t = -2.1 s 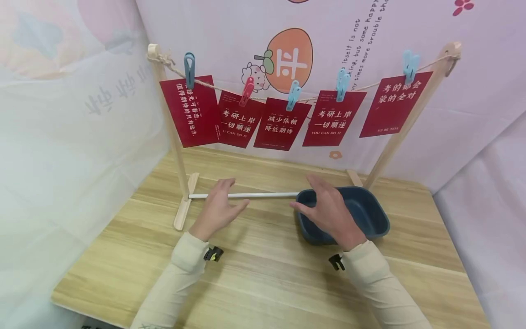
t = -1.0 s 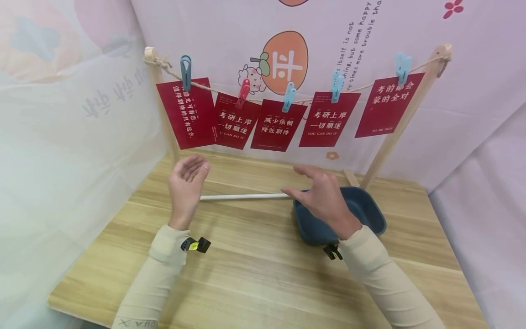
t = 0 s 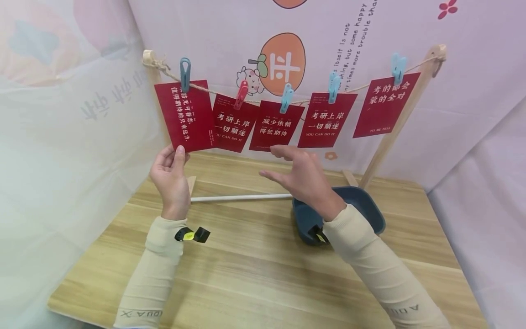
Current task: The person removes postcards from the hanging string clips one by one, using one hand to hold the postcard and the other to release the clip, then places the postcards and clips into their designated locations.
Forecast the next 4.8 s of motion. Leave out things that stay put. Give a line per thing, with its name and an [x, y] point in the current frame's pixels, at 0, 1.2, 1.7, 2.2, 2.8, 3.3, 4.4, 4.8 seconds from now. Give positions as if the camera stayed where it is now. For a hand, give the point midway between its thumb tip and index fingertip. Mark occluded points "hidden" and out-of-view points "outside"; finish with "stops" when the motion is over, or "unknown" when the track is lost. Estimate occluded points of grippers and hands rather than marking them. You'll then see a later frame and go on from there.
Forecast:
dark teal clothespin: [185, 76] [185, 76] [185, 76] [185, 76] [185, 78] [185, 77] [190, 63] [188, 58]
right hand: [270, 162] [230, 126] [212, 100] [198, 76] [190, 64] [183, 66] [189, 43] [185, 48]

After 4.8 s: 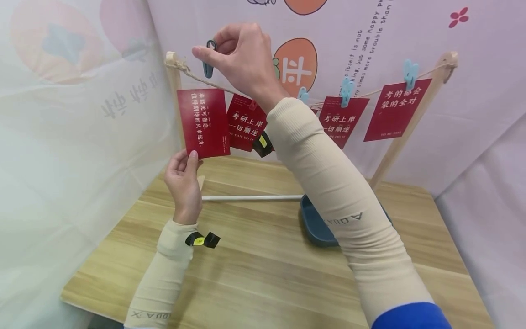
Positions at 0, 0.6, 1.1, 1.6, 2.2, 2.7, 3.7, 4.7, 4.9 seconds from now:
red postcard with sideways white text: [205, 123] [203, 131] [203, 142] [212, 157] [220, 166] [221, 173] [226, 195] [225, 211] [223, 214]
dark teal clothespin: [210, 59] [219, 66] [234, 77] [253, 90] [271, 105] [286, 124] [311, 159] [315, 188] [316, 192]
left hand: [198, 150] [197, 157] [197, 167] [204, 177] [210, 187] [206, 189] [206, 195] [210, 201] [209, 202]
right hand: [208, 50] [217, 57] [234, 66] [252, 78] [272, 97] [287, 116] [313, 154] [317, 188] [318, 194]

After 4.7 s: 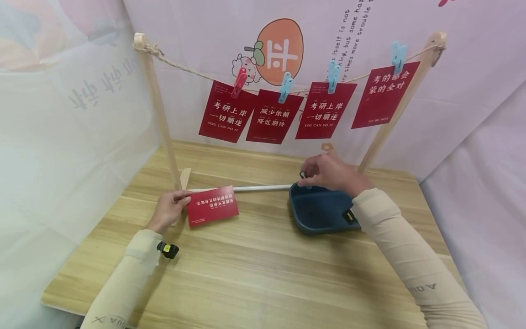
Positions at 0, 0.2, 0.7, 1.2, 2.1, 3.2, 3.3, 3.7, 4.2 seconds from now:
dark teal clothespin: [303, 179] [305, 183] [304, 195] [300, 203] [302, 206] [305, 213] stops
left hand: [196, 196] [195, 197] [196, 199] [196, 198] [195, 196] [203, 187] [203, 186] [204, 180] [206, 176]
right hand: [305, 179] [306, 184] [304, 199] [305, 208] [305, 208] [297, 188] [297, 186] [295, 182] [289, 177]

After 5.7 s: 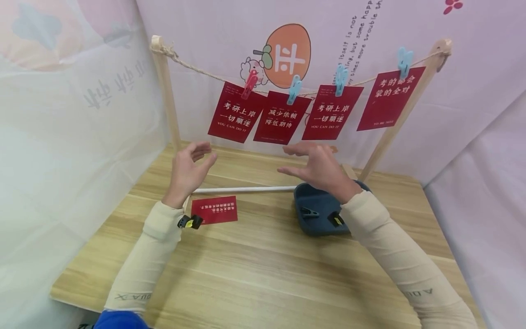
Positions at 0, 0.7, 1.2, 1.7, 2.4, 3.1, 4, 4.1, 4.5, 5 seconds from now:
red clothespin: [249, 85] [249, 85] [249, 85] [249, 85] [249, 85] [251, 85] [251, 84] [250, 83] [255, 76] [259, 71]
left hand: [218, 149] [218, 134] stops
right hand: [286, 160] [282, 145] [278, 131] [272, 115] [261, 93] [253, 74] [254, 79] [254, 78] [257, 68] [263, 64]

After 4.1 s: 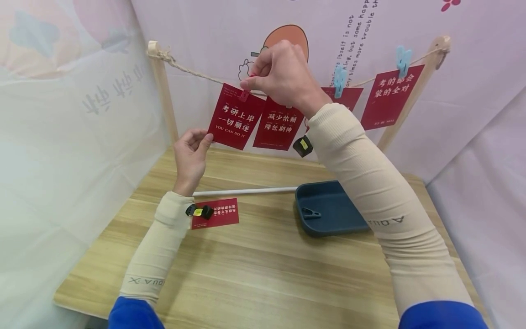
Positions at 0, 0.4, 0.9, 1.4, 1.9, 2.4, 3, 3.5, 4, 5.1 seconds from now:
red YOU CAN DO IT postcard: [236, 117] [235, 117] [233, 117] [231, 118] [230, 120] [224, 123] [221, 129] [218, 137] [217, 146] [220, 157]
red clothespin: [248, 86] [253, 79] [257, 74] [262, 80] [268, 95] [277, 117] [290, 135] [299, 150] [309, 168] [328, 196]
left hand: [216, 133] [216, 134] [215, 135] [214, 137] [215, 140] [212, 144] [211, 149] [208, 156] [208, 163] [212, 171]
right hand: [252, 81] [254, 72] [260, 67] [264, 80] [269, 95] [280, 117] [293, 135] [300, 151] [310, 169] [330, 203]

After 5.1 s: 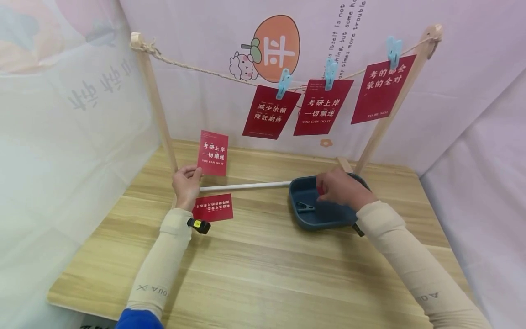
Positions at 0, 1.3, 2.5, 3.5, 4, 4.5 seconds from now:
red YOU CAN DO IT postcard: [213, 154] [213, 160] [214, 168] stops
red clothespin: [321, 190] hidden [316, 208] stops
left hand: [205, 167] [207, 169] [208, 178] [213, 164] [225, 155] [232, 150]
right hand: [324, 197] [319, 209] [312, 201] [300, 169] [300, 156] [302, 141]

